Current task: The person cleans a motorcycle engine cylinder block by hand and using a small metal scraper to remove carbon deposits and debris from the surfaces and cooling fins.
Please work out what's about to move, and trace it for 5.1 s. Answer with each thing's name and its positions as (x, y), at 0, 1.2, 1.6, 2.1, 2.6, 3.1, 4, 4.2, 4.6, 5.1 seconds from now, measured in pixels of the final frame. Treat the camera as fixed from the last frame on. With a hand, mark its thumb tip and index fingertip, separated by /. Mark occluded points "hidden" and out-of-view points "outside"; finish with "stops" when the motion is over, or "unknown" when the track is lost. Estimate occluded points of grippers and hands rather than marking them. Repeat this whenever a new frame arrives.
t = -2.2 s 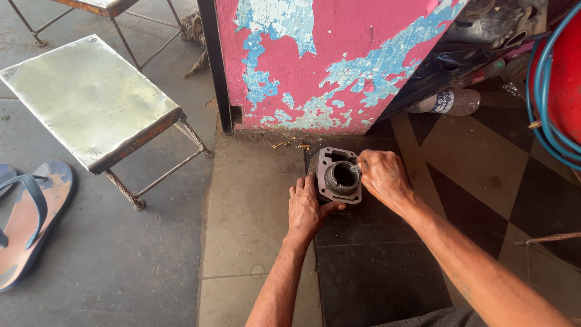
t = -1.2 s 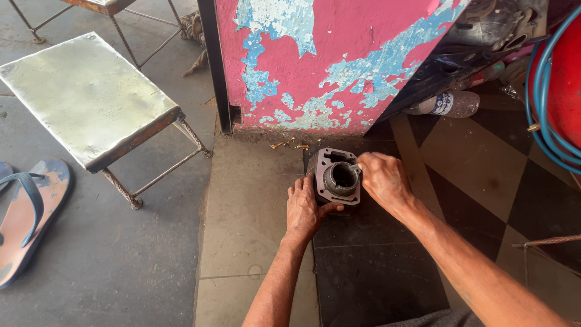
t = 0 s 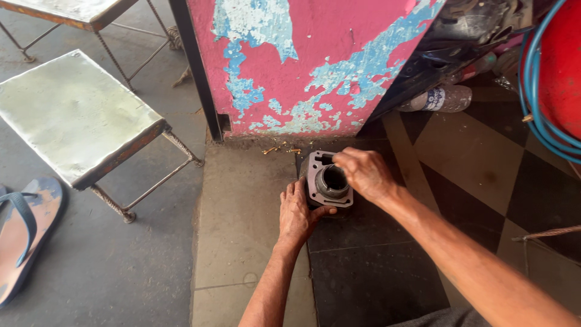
finned metal engine cylinder block: (328, 181) (328, 181) (327, 181) (327, 181) (327, 181) (325, 187) (316, 174) (309, 166) stops
small flat metal scraper: hidden (343, 167) (337, 166) (334, 167) (357, 159) (366, 190) (353, 190) (348, 194) (330, 190) (328, 201)
left hand: (335, 213)/(303, 178) (335, 213)/(303, 178) (334, 212)/(302, 178) (334, 212)/(302, 178) (334, 213)/(304, 178) (330, 162)/(297, 150) (308, 163)/(296, 144) (300, 168)/(289, 131) (296, 166)/(281, 132) (298, 168)/(284, 132)
right hand: (347, 161)/(341, 164) (348, 166)/(340, 163) (351, 159)/(346, 163) (343, 159)/(341, 163) (368, 158)/(366, 157) (371, 199)/(367, 192) (356, 196)/(355, 196) (357, 199)/(351, 195) (339, 199)/(333, 191) (323, 206)/(317, 199)

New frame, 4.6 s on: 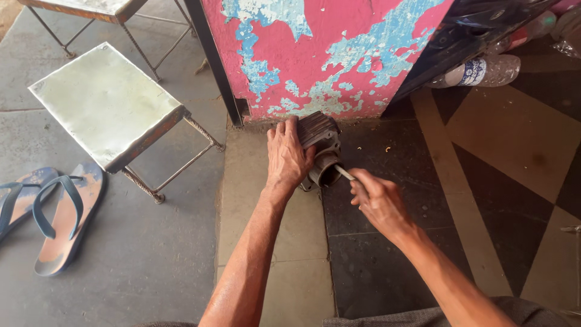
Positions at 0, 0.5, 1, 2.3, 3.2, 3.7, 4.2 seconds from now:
finned metal engine cylinder block: (319, 148) (322, 149) (319, 150) (355, 151) (342, 143) (302, 136) (307, 135)
small flat metal scraper: (346, 174) (343, 185) (331, 193) (345, 185) (337, 181) (356, 161) (320, 159)
left hand: (311, 150)/(294, 116) (313, 152)/(297, 116) (310, 155)/(298, 119) (353, 166)/(342, 125) (353, 152)/(330, 114) (310, 158)/(281, 140) (312, 162)/(282, 141)
right hand: (355, 184)/(349, 175) (338, 191)/(332, 183) (336, 197)/(332, 190) (347, 188)/(342, 189) (342, 185)/(337, 175) (357, 171)/(355, 158) (332, 167)/(323, 152)

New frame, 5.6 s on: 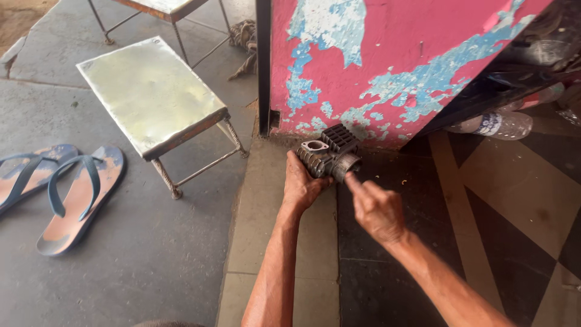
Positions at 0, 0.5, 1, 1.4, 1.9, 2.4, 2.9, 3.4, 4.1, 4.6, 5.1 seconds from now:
finned metal engine cylinder block: (330, 153) (330, 159) (327, 170) (334, 171) stops
small flat metal scraper: (350, 175) (350, 194) (364, 192) (362, 201) (343, 178) (334, 167) (340, 172) (334, 166) (335, 166) (338, 171) (344, 173)
left hand: (330, 178)/(302, 156) (327, 186)/(302, 162) (320, 194)/(305, 165) (324, 198)/(309, 165) (326, 197)/(310, 170) stops
right hand: (355, 190)/(345, 173) (360, 200)/(354, 185) (369, 200)/(365, 191) (372, 209)/(366, 207) (347, 182)/(344, 171) (340, 177)/(335, 167) (344, 177)/(341, 166) (344, 178)/(340, 165) (343, 175)/(340, 166) (345, 177)/(342, 168) (352, 182)/(347, 171)

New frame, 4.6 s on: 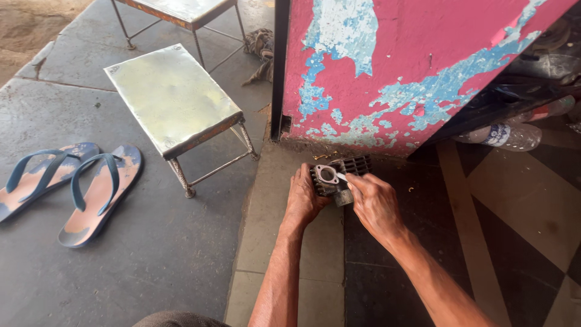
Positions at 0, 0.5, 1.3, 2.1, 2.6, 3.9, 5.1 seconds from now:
small flat metal scraper: (343, 177) (349, 179) (332, 167) (335, 168) (356, 181) (344, 180) (348, 187)
right hand: (350, 184)/(347, 175) (356, 189)/(352, 178) (346, 176)/(338, 167) (341, 173)/(331, 165) (365, 185)/(361, 177) (352, 192)/(346, 180) (357, 196)/(350, 184)

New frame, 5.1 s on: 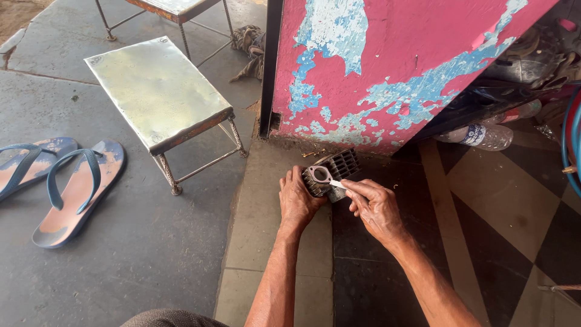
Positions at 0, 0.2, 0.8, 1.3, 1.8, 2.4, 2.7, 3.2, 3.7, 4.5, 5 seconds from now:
small flat metal scraper: (339, 184) (335, 184) (327, 183) (319, 178) (321, 179) (319, 174) (319, 173) (318, 169) (335, 173) stops
left hand: (323, 199)/(306, 174) (324, 199)/(306, 174) (325, 195)/(306, 173) (327, 194)/(306, 173) (326, 190)/(306, 172) (328, 186)/(307, 171) (326, 185)/(307, 171) (327, 185)/(308, 171) (326, 200)/(307, 173) stops
right hand: (347, 193)/(341, 181) (343, 190)/(335, 180) (333, 190)/(325, 180) (332, 192)/(326, 180) (327, 187)/(323, 176) (323, 179)/(318, 167) (324, 178)/(319, 166) (323, 182)/(320, 171) (343, 183)/(338, 170) (344, 178)/(337, 168) (344, 178)/(337, 168)

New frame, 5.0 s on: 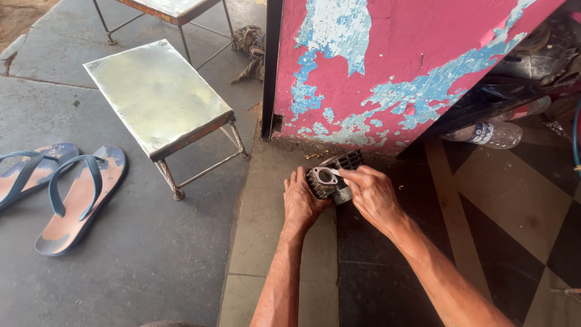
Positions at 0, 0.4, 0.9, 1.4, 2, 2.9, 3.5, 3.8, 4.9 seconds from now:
finned metal engine cylinder block: (334, 176) (333, 177) (332, 181) (353, 196) (365, 198) (364, 201) (361, 198) (363, 198) (366, 193)
small flat metal scraper: (337, 173) (336, 171) (346, 172) (404, 189) (396, 201) (383, 188) (374, 187) (370, 187) (354, 186)
left hand: (328, 199)/(310, 173) (325, 197)/(309, 171) (321, 198)/(317, 166) (324, 201)/(330, 165) (360, 206)/(332, 170) (359, 213)/(334, 164) (355, 211)/(338, 168) stops
right hand: (347, 179)/(340, 168) (347, 178)/(339, 168) (349, 178)/(347, 166) (407, 197)/(406, 186) (406, 207)/(400, 202) (389, 189)/(385, 186) (380, 184)/(375, 182) (375, 185)/(372, 186) (359, 203)/(357, 191)

